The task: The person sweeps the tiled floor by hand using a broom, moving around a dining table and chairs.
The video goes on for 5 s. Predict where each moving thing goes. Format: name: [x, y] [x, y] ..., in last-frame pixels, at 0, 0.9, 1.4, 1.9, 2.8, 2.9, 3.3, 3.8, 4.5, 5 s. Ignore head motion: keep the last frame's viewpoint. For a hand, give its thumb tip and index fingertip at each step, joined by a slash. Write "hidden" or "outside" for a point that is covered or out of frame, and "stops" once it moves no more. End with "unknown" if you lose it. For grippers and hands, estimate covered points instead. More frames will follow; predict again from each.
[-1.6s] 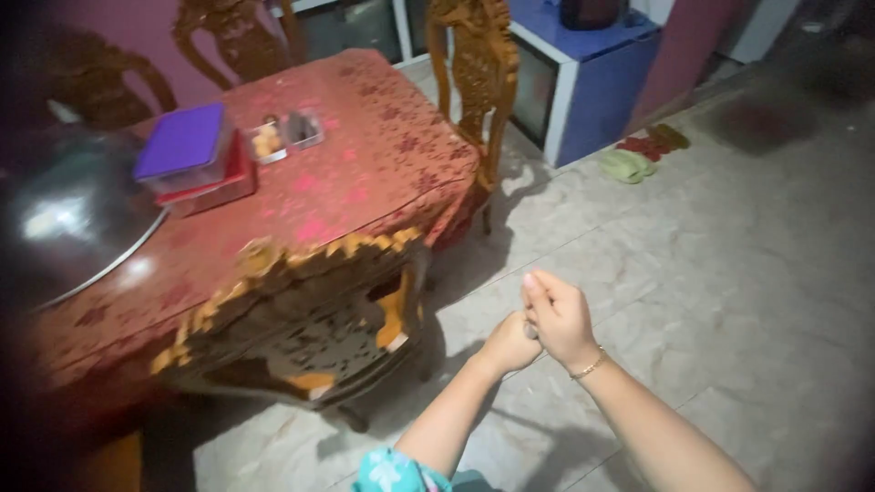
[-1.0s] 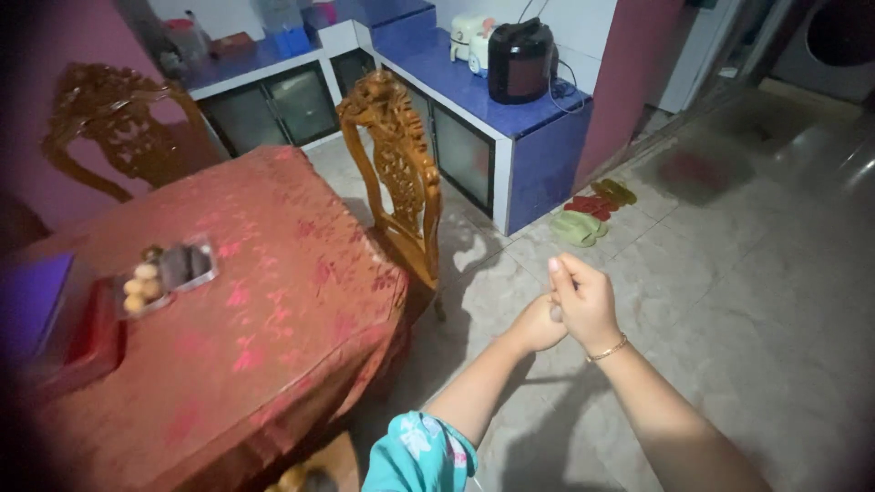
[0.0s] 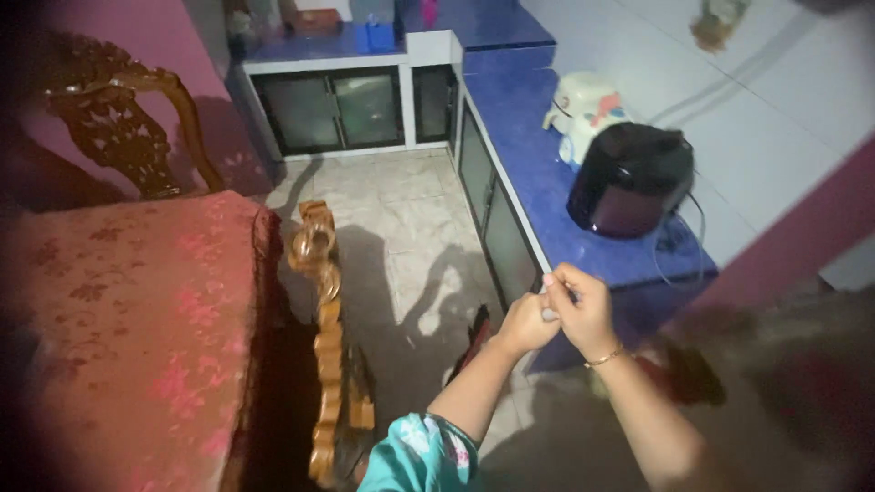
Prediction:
red and black broom with pale handle: [480, 328] [372, 85] [293, 35] [231, 22] [110, 34] [97, 38] [81, 20] [35, 42] outside outside
left hand: [564, 313]/[562, 309] [402, 81]/[401, 77] [320, 34]/[319, 35] [254, 27]/[254, 29] [145, 31]/[147, 36] [139, 37]/[138, 40] [108, 14]/[108, 18] [71, 35]/[73, 41] outside outside
right hand: [546, 276]/[552, 294] [382, 38]/[390, 45] outside/[305, 1] outside [125, 7]/[129, 10] [117, 11]/[119, 14] outside [45, 9]/[49, 13] outside outside

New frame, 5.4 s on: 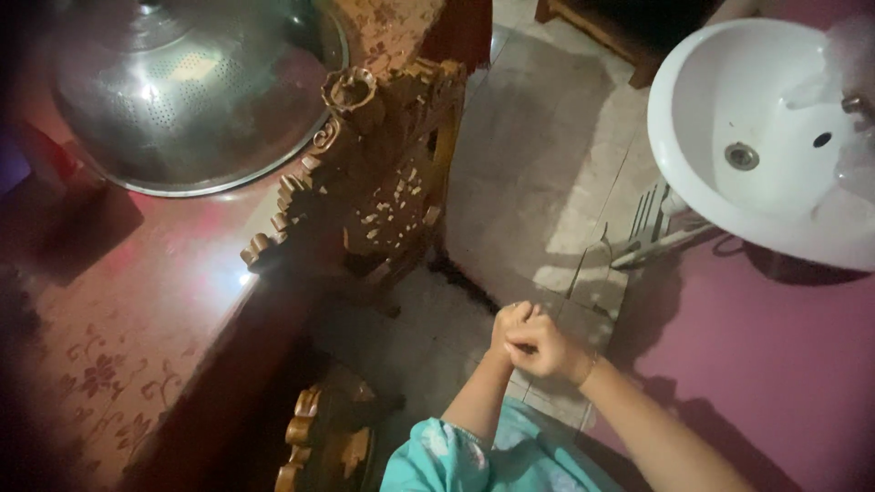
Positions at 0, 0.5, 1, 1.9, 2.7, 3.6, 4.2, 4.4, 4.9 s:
red and black broom with pale handle: [479, 292] [513, 285] [562, 246] [574, 203] [646, 161] [630, 69] outside outside [599, 21]
left hand: [538, 310]/[524, 323] [544, 321]/[530, 328] [621, 293]/[616, 285] [605, 274]/[606, 272] [629, 234]/[631, 233] [628, 139]/[631, 141] [599, 44]/[598, 46] [615, 26]/[612, 35] [633, 46]/[639, 43]
right hand: [508, 348]/[524, 349] [516, 378]/[529, 377] [609, 305]/[617, 305] [620, 220]/[620, 224] [622, 138]/[622, 147] [613, 24]/[618, 35] outside outside outside

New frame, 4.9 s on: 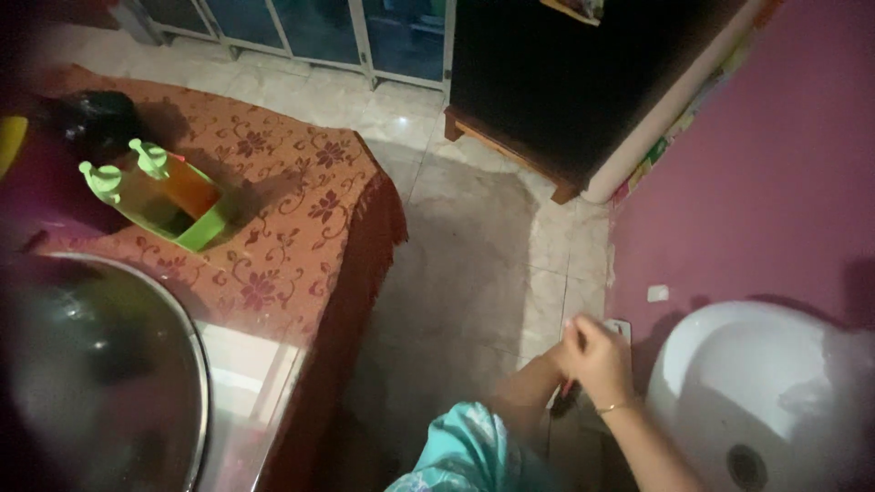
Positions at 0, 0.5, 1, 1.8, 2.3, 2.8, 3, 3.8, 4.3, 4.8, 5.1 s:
red and black broom with pale handle: [563, 392] [522, 239] [613, 175] [590, 117] [587, 111] [582, 71] [622, 64] [541, 28] [570, 17] [597, 137] [574, 87]
left hand: [602, 365]/[607, 355] [588, 281]/[585, 278] [674, 204]/[679, 189] [669, 144]/[661, 150] [635, 135]/[638, 138] [665, 86]/[659, 91] [683, 78]/[679, 82] [596, 40]/[588, 43] outside [572, 105]/[566, 107] [568, 64]/[565, 69]
right hand: [567, 322]/[578, 330] [578, 245]/[587, 255] [670, 152]/[666, 152] [667, 108]/[662, 109] [621, 110]/[619, 115] [675, 40]/[670, 55] [679, 20]/[677, 35] [598, 3]/[595, 9] outside [586, 70]/[591, 73] [593, 35]/[598, 40]

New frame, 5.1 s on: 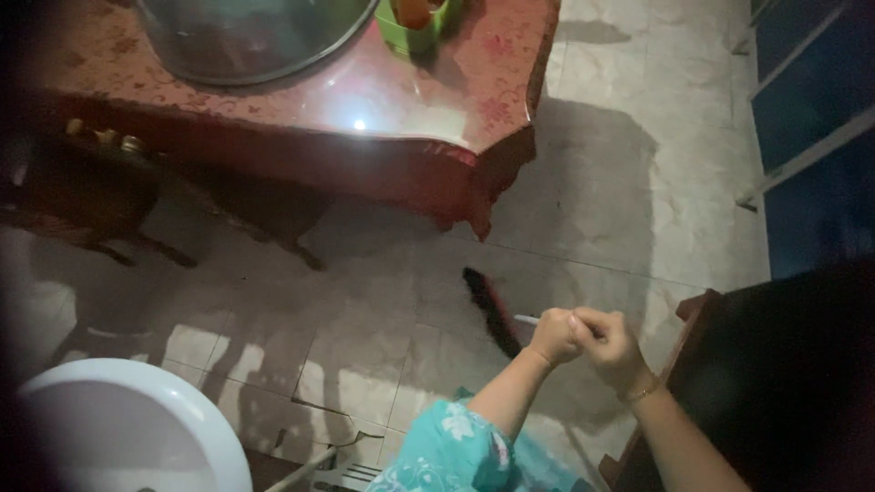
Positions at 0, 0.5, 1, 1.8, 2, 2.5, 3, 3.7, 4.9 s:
red and black broom with pale handle: [517, 317] [431, 245] [371, 206] [470, 164] [471, 150] [478, 193] [611, 167] [700, 208] [707, 131]
left hand: [592, 331]/[587, 328] [517, 281]/[507, 279] [424, 228]/[429, 222] [495, 199]/[482, 204] [512, 187]/[498, 191] [545, 222]/[528, 229] [648, 220]/[644, 219] [685, 259]/[668, 261] [683, 203]/[686, 203]
right hand: [573, 322]/[578, 339] [502, 279]/[504, 298] [424, 204]/[423, 216] [433, 199]/[446, 205] [457, 185]/[472, 193] [503, 190]/[515, 201] [625, 203]/[629, 206] [662, 262]/[666, 262] [745, 128]/[730, 139]

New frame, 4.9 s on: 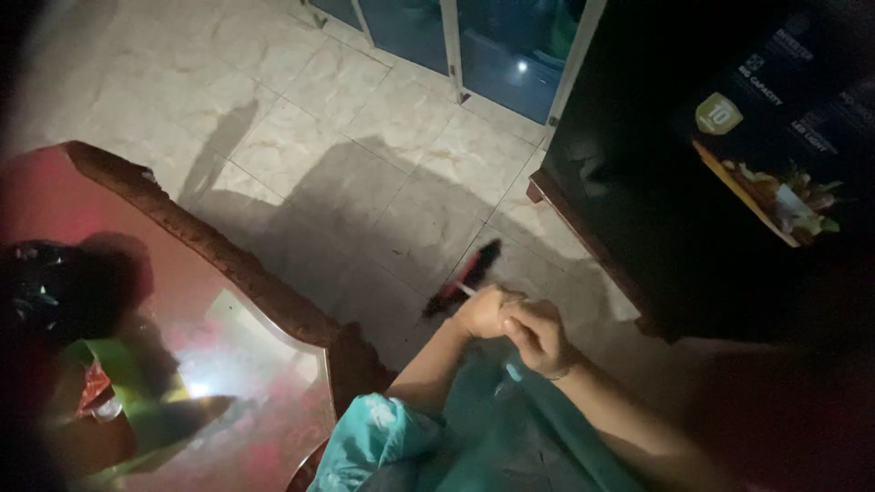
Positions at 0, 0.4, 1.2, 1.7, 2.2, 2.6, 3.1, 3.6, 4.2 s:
red and black broom with pale handle: [466, 287] [453, 250] [434, 150] [489, 52] [391, 31] outside outside outside [418, 240]
left hand: [523, 325]/[520, 314] [555, 301]/[558, 282] [510, 187]/[508, 181] [559, 82]/[555, 82] [466, 57]/[467, 57] outside outside outside [380, 191]/[379, 194]
right hand: [510, 317]/[507, 320] [560, 289]/[552, 302] [496, 160]/[502, 170] outside/[531, 14] [442, 9]/[444, 22] outside outside outside [354, 167]/[360, 155]

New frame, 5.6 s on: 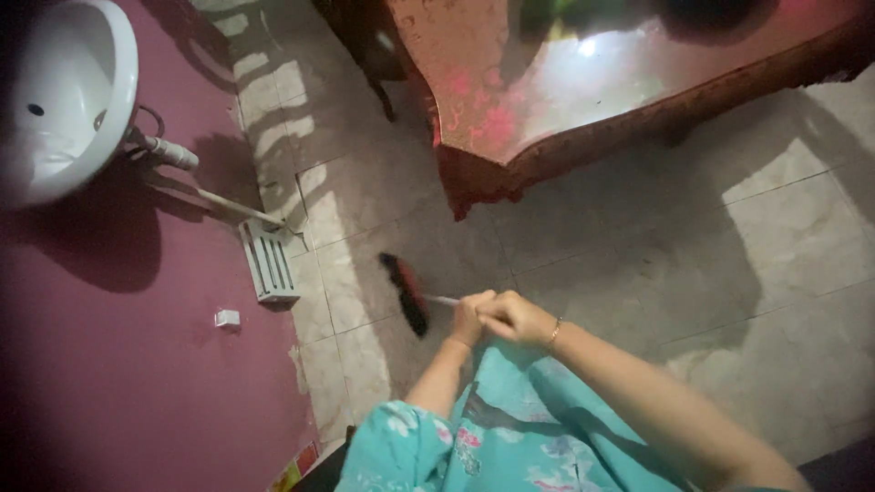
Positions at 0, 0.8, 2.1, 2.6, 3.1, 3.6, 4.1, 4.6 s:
red and black broom with pale handle: [431, 298] [498, 274] [583, 233] [829, 152] [763, 107] outside outside outside
left hand: [497, 301]/[489, 305] [580, 297]/[566, 299] [656, 271]/[650, 270] [851, 219]/[845, 213] [781, 173]/[780, 163] outside outside outside
right hand: [479, 323]/[493, 323] [538, 326]/[549, 333] [656, 266]/[661, 278] outside [861, 121]/[846, 139] outside outside outside

